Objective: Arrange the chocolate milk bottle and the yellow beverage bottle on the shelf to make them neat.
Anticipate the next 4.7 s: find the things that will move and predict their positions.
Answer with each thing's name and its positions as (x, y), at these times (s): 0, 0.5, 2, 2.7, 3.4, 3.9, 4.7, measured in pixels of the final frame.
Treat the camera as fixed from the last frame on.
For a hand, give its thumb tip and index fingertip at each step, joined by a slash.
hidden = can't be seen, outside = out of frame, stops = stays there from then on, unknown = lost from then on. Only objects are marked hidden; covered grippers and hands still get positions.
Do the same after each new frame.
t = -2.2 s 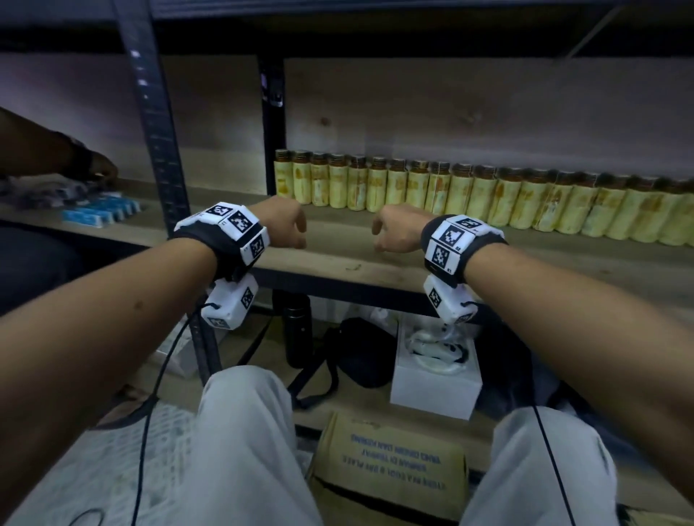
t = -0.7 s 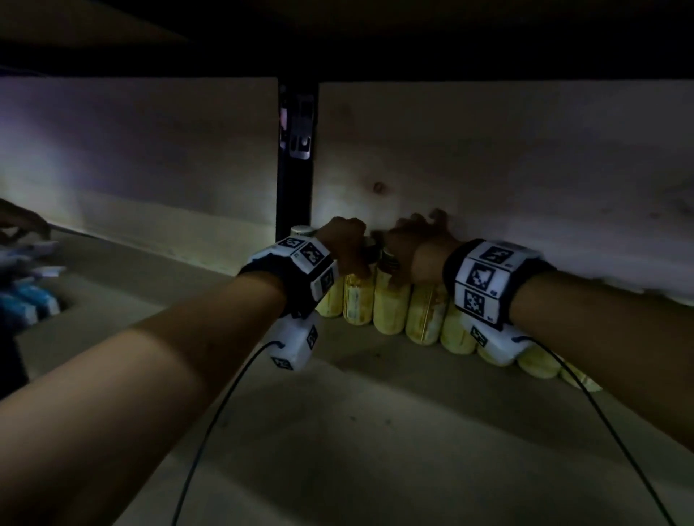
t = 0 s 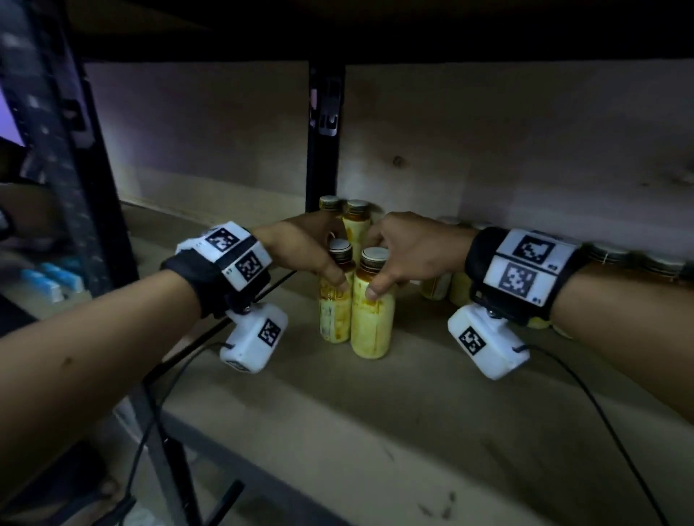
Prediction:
yellow bottle with silver cap: (330, 208) (330, 208) (336, 229) stops
yellow bottle with silver cap: (357, 223) (357, 223) (390, 243) (394, 232) stops
yellow bottle with silver cap: (336, 296) (329, 303) (329, 303) (329, 303) (317, 271) (309, 255) (313, 252)
yellow bottle with silver cap: (372, 307) (369, 315) (369, 315) (369, 315) (361, 281) (369, 273) (369, 275)
left hand: (350, 287)/(353, 252) (346, 203)/(344, 188) (342, 235)/(331, 212) (338, 228)/(332, 243) (331, 253)/(313, 237) (326, 233)/(305, 220) (325, 237)/(308, 237)
right hand: (361, 294)/(360, 266) (372, 237)/(373, 230) (379, 241)/(406, 196) (348, 246)/(370, 222) (343, 270)/(357, 247) (352, 263)/(371, 243) (352, 260)/(379, 242)

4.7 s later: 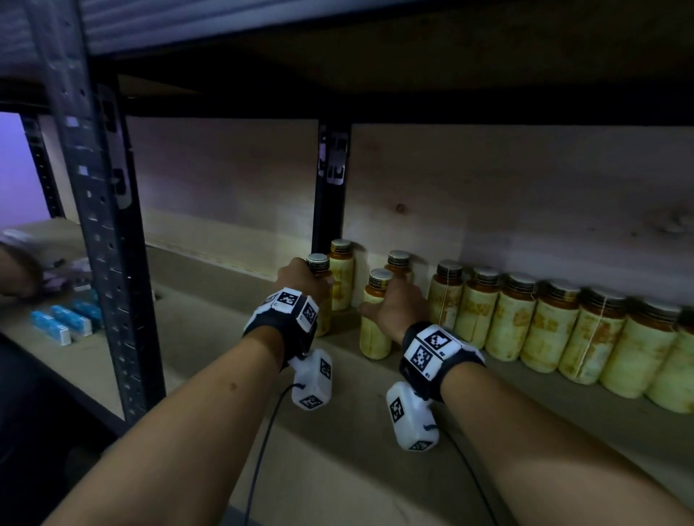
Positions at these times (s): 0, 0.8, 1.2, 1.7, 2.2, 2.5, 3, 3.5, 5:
yellow bottle with silver cap: (375, 318) (382, 308) (385, 303) stops
yellow bottle with silver cap: (445, 295) (445, 295) (449, 302) (464, 380) (425, 439) (330, 386) (272, 331) (272, 330) (275, 325)
yellow bottle with silver cap: (476, 309) (476, 309) (487, 319) (517, 414) (494, 475) (374, 406) (302, 342) (334, 355) hidden
left hand: (332, 280)/(315, 279) (448, 267)/(433, 260) (450, 294)/(435, 287) (464, 366)/(456, 336) (443, 378)/(412, 349) (349, 346)/(324, 320) (286, 298)/(267, 284) (284, 297)/(263, 283) (494, 330)/(484, 310)
right hand: (359, 304)/(385, 286) (475, 283)/(495, 268) (482, 302)/(493, 250) (479, 387)/(499, 348) (458, 434)/(470, 389) (353, 381)/(366, 352) (287, 328)/(306, 309) (317, 339)/(335, 320) (554, 360)/(581, 367)

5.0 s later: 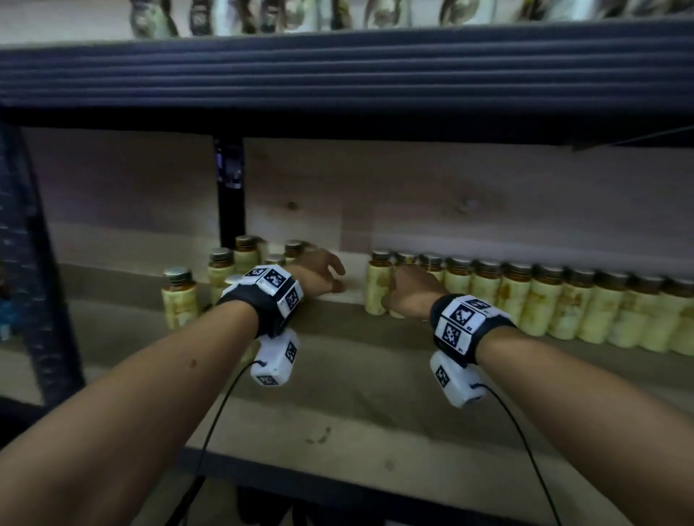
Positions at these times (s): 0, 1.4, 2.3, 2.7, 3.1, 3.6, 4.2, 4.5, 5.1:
yellow bottle with silver cap: (378, 283) (327, 267) stops
yellow bottle with silver cap: (404, 264) (371, 282) (373, 266) stops
yellow bottle with silver cap: (432, 269) (432, 269) (432, 269) (432, 269) (430, 286) (396, 301) (315, 304) (314, 303) (309, 298)
yellow bottle with silver cap: (458, 279) (458, 279) (458, 279) (458, 279) (454, 291) (425, 306) (367, 310) (362, 309) (356, 307)
left hand: (348, 286)/(345, 274) (335, 256)/(327, 255) (355, 271)/(351, 271) (414, 294)/(405, 283) (439, 281)/(419, 267) (404, 285)/(395, 275) (325, 286)/(312, 278) (323, 285)/(307, 277) (318, 287)/(295, 272)
right hand: (386, 300)/(398, 301) (361, 274)/(374, 253) (417, 275)/(425, 262) (447, 289)/(458, 260) (450, 289)/(462, 255) (410, 298)/(423, 276) (354, 297)/(368, 279) (348, 295)/(366, 279) (342, 289)/(359, 284)

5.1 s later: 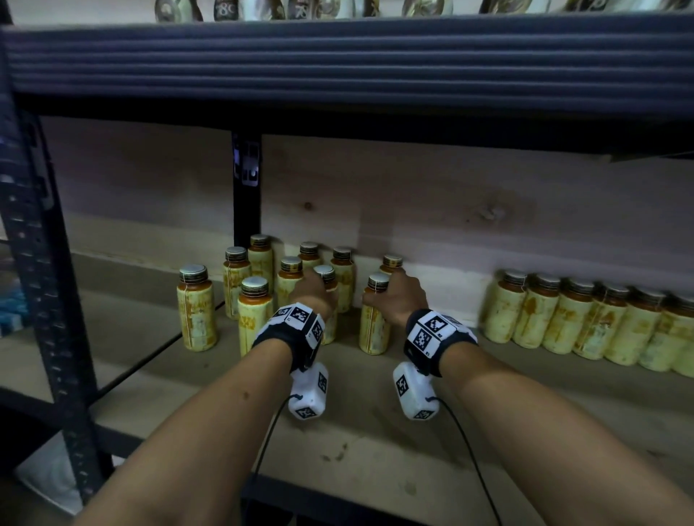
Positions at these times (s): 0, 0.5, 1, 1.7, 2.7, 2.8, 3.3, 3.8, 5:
yellow bottle with silver cap: (375, 316) (381, 301) stops
yellow bottle with silver cap: (503, 308) (503, 308) (503, 308) (505, 306) (334, 338) (314, 339) (296, 340) (295, 337) (300, 327)
yellow bottle with silver cap: (535, 312) (535, 312) (535, 312) (533, 313) (386, 354) (376, 356) (364, 355) (361, 351) hidden
left hand: (335, 293)/(312, 276) (351, 266)/(334, 250) (457, 311)/(453, 294) (518, 298)/(502, 288) (342, 319)/(335, 301) (325, 321)/(317, 301) (306, 321)/(297, 303) (303, 319)/(292, 309) (520, 339)/(516, 329)
right hand: (360, 296)/(379, 291) (377, 275)/(398, 267) (505, 309)/(520, 307) (527, 310)/(548, 281) (365, 343)/(390, 311) (355, 344)/(381, 313) (341, 341)/(367, 324) (340, 339)/(365, 326) (595, 352)/(600, 322)

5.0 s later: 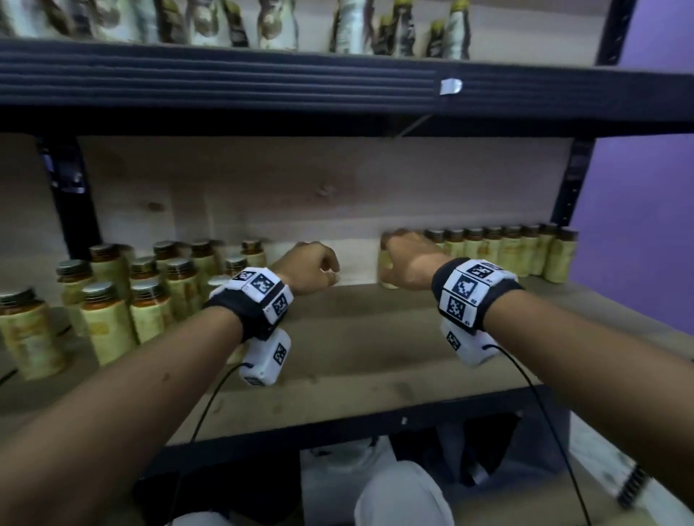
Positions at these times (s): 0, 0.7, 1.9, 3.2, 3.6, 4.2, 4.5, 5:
yellow bottle with silver cap: (387, 266) (392, 259) (298, 265) (294, 257) stops
yellow bottle with silver cap: hidden (413, 260) (337, 268) (338, 254) stops
yellow bottle with silver cap: (435, 240) (435, 240) (435, 240) (435, 240) (435, 240) (428, 256) (409, 268) (324, 290)
yellow bottle with silver cap: (454, 243) (454, 243) (454, 243) (454, 243) (454, 243) (450, 258) (432, 270) (355, 288)
left hand: (341, 277)/(340, 271) (395, 251)/(387, 242) (304, 253)/(292, 251) (370, 290)/(366, 274) (426, 286)/(421, 278) (438, 247)/(434, 239) (414, 249)/(408, 247) (337, 263)/(324, 264)
right hand: (384, 271)/(388, 252) (413, 247)/(420, 230) (328, 259)/(341, 244) (405, 283)/(408, 270) (450, 265)/(456, 254) (447, 262)/(455, 239) (424, 271)/(433, 250) (344, 282)/(355, 269)

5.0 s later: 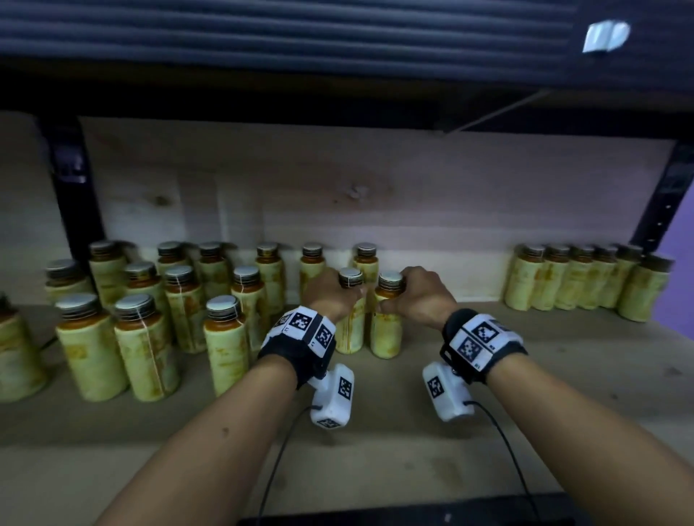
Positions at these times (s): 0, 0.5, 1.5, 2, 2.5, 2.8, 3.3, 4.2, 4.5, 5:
yellow bottle with silver cap: (349, 312) (314, 311) (313, 299) stops
yellow bottle with silver cap: (387, 317) (372, 313) stops
yellow bottle with silver cap: (523, 278) (523, 278) (523, 278) (523, 278) (535, 277) (529, 278) (519, 303) (306, 363) (303, 355) (304, 355)
yellow bottle with silver cap: (644, 289) (644, 289) (644, 289) (644, 289) (644, 289) (645, 288) (635, 326) (389, 363) (380, 357) (373, 355)
left hand: (367, 284)/(351, 282) (323, 283)/(306, 283) (365, 316)/(356, 300) (531, 371)/(527, 364) (552, 267)/(526, 252) (544, 268)/(523, 257) (529, 290)/(505, 276) (325, 344)/(308, 319) (318, 335)/(300, 313) (321, 338)/(299, 315)
right hand: (374, 308)/(389, 292) (360, 304)/(379, 288) (424, 320)/(449, 309) (658, 385)/(678, 382) (660, 282)/(685, 280) (632, 270)/(641, 267) (613, 306)/(623, 287) (373, 340)/(390, 315) (362, 339)/(381, 316) (355, 337)/(377, 316)

